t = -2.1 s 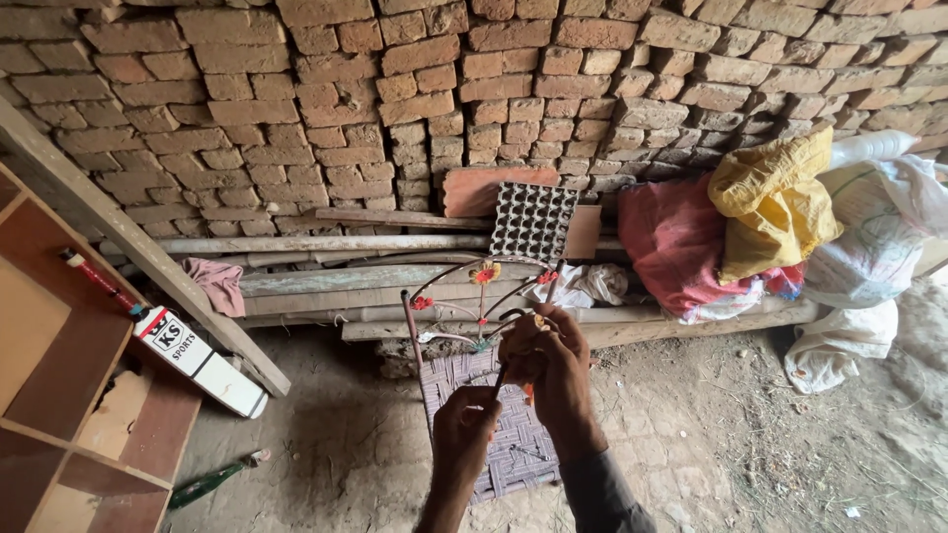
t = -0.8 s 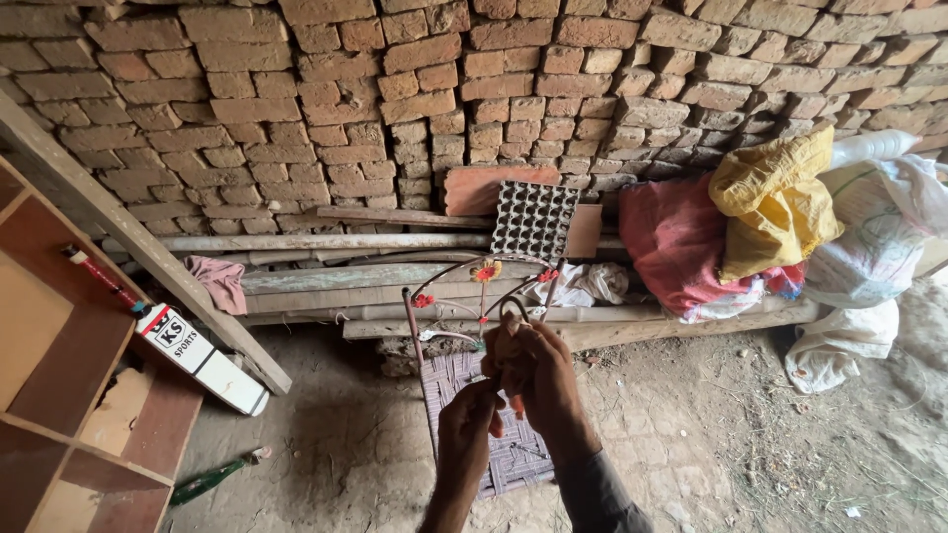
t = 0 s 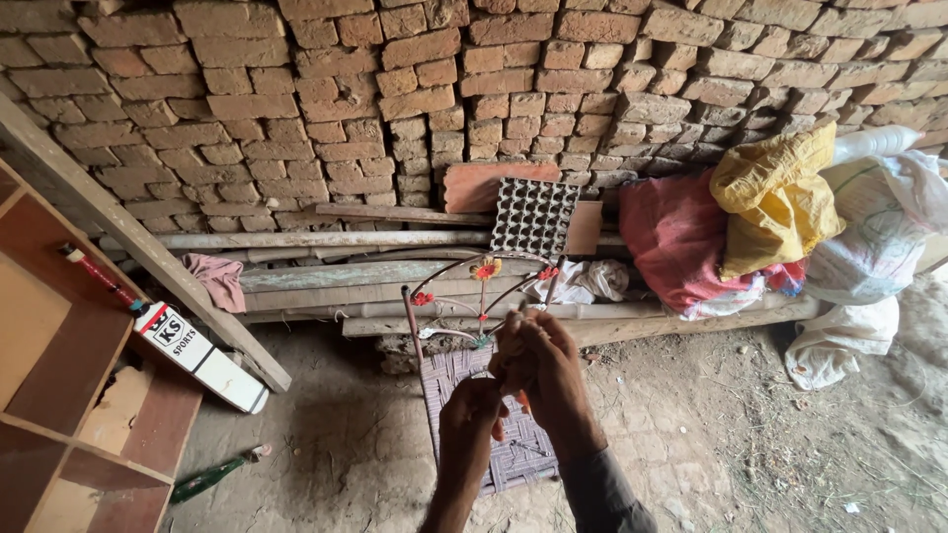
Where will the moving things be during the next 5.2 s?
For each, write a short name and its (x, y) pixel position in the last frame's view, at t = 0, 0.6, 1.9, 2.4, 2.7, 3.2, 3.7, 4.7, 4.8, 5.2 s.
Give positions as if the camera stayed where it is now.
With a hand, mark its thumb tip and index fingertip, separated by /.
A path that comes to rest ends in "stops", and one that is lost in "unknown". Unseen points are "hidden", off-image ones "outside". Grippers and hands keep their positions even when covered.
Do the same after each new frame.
metal hook rod: (501, 378) (498, 380) (512, 301) stops
small brownish rag: (510, 345) (517, 337) (508, 344) (501, 348) (497, 349) (504, 347) (492, 353) (502, 351) stops
right hand: (526, 322)/(518, 327) (538, 314)/(518, 323) (528, 319)/(506, 329) (519, 326)/(504, 335) (513, 329)/(498, 337) (522, 323)/(500, 331) (514, 329)/(498, 346) stops

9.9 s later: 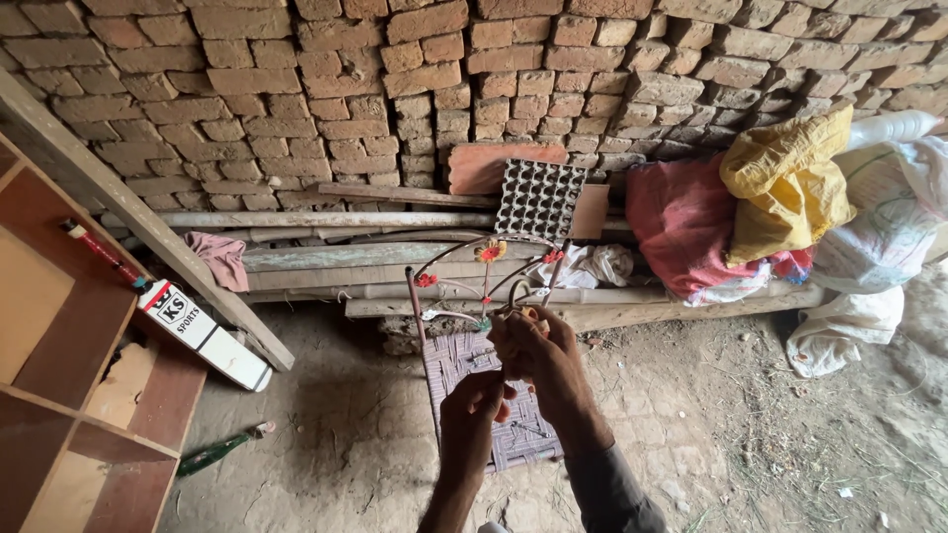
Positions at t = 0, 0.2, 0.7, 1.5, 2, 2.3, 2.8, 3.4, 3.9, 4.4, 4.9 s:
left hand: (499, 382)/(508, 381) (499, 383)/(510, 381) (504, 381)/(506, 378) (508, 386)/(507, 384) (505, 386)/(506, 382) (500, 381)/(508, 380) (501, 383)/(510, 382) (513, 388)/(518, 390) (518, 396)/(511, 385) (520, 405)/(516, 383) (511, 398)/(511, 379)

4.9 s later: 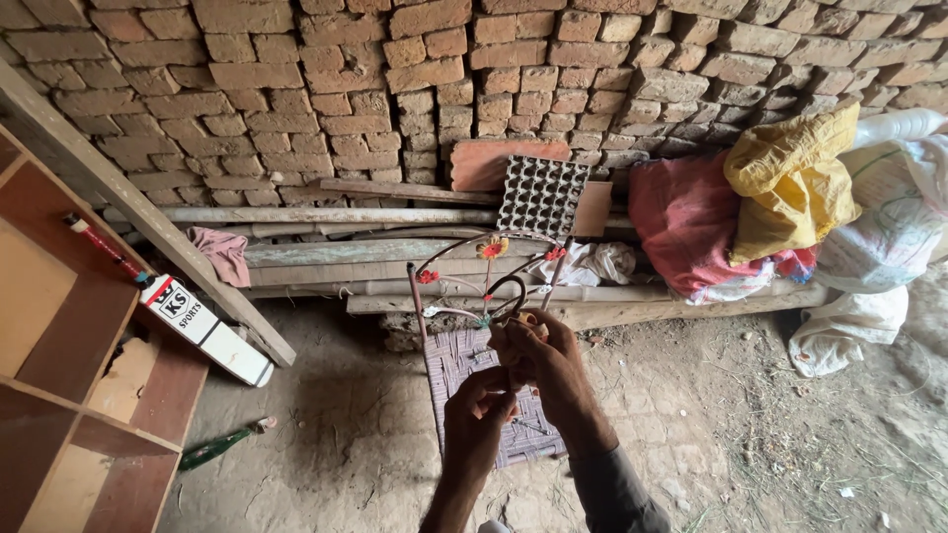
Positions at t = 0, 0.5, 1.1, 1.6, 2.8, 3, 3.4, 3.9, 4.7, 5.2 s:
left hand: (513, 396)/(514, 377) (513, 394)/(515, 378) (511, 394)/(511, 376) (509, 394)/(508, 377) (500, 389)/(505, 374) (499, 390)/(506, 371) (499, 391)/(509, 380) (493, 389)/(503, 370) (491, 392)/(504, 373) (502, 385)/(504, 381)

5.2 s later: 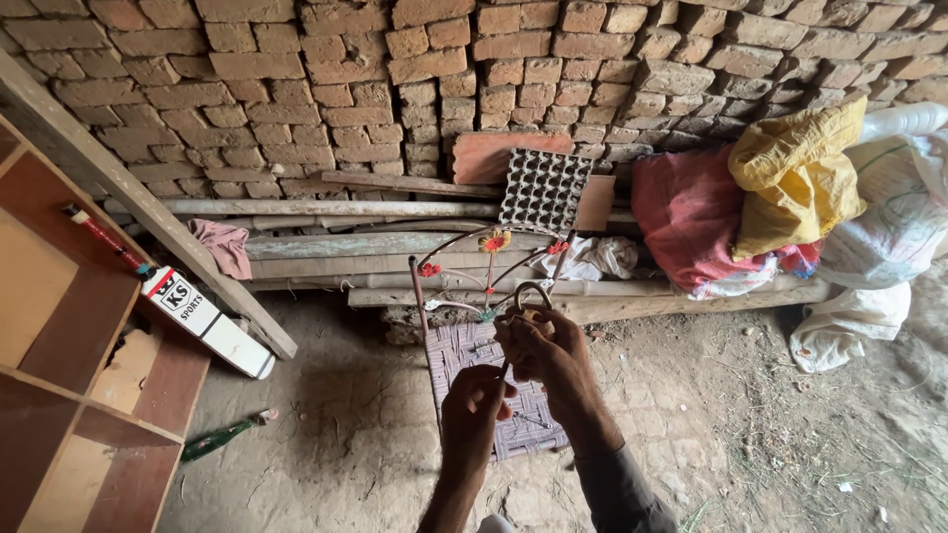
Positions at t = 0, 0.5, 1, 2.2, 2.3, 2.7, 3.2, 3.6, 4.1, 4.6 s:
left hand: (501, 379)/(503, 375) (515, 393)/(508, 381) (512, 391)/(506, 382) (514, 388)/(519, 385) (521, 396)/(519, 386) (510, 388)/(518, 382) (500, 385)/(514, 379) (498, 385)/(513, 371) (497, 384)/(516, 373) (502, 381)/(516, 379)
right hand: (520, 321)/(510, 315) (518, 320)/(507, 314) (507, 329)/(499, 332) (517, 325)/(506, 325) (519, 326)/(508, 324) (513, 329)/(504, 325) (507, 332)/(500, 341) (511, 330)/(504, 333) (521, 323)/(511, 326) (523, 324)/(511, 321)

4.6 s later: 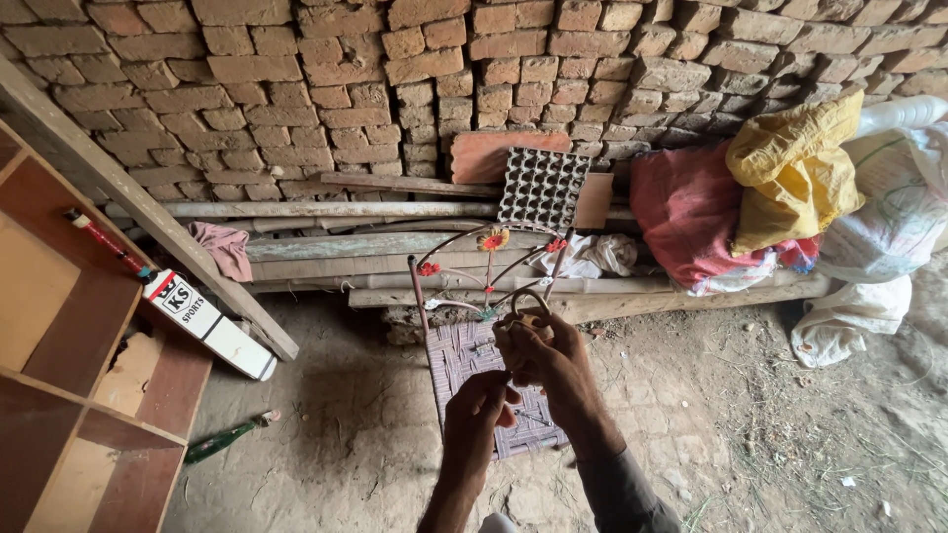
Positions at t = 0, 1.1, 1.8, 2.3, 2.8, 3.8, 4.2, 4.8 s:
metal hook rod: (523, 293) (519, 247) (506, 247) (532, 259) (520, 264) (527, 259) (500, 259) (523, 365)
small brownish rag: (515, 338) (508, 302) (514, 314) (536, 334) (520, 326) (517, 292) (503, 311) (523, 310)
left hand: (500, 382)/(514, 380) (503, 354)/(510, 349) (521, 367)/(524, 359) (530, 382)/(533, 374) (525, 385)/(528, 377) (523, 370)/(525, 361) (515, 369)/(514, 362) (524, 387)/(525, 382)
right hand: (519, 325)/(508, 322) (516, 292)/(503, 302) (527, 290)/(510, 311) (560, 316)/(536, 315) (521, 348)/(522, 317) (521, 323)/(507, 308) (506, 344)/(504, 321) (525, 324)/(533, 301)

